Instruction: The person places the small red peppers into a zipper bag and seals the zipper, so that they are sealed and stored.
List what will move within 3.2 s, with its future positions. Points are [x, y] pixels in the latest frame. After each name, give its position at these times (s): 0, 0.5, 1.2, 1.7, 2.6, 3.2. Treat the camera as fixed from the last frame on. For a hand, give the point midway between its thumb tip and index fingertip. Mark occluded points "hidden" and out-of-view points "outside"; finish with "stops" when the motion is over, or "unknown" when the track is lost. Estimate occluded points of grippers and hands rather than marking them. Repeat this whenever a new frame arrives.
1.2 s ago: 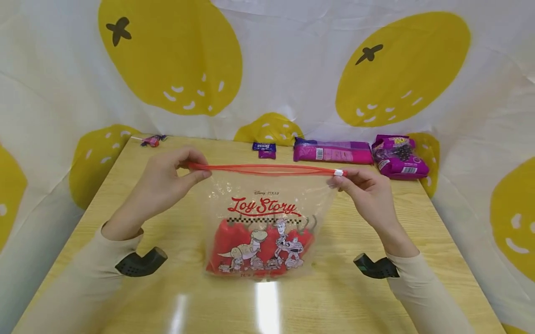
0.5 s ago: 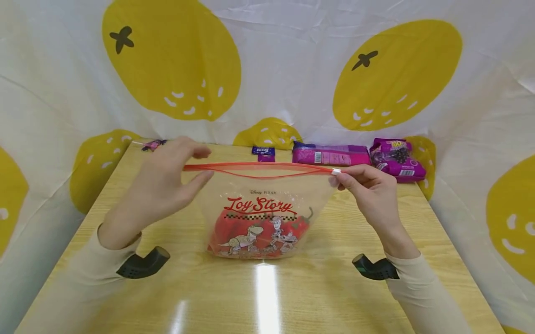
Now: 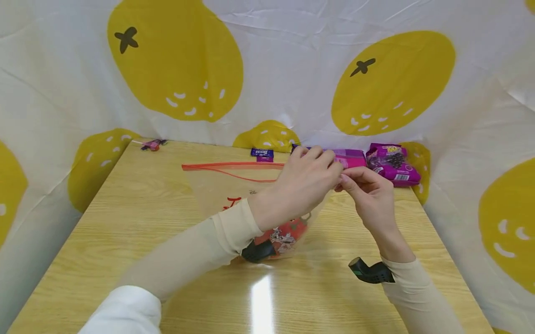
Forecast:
left hand: [337, 179] [335, 176] [308, 171] [277, 168] [218, 162] [196, 164]

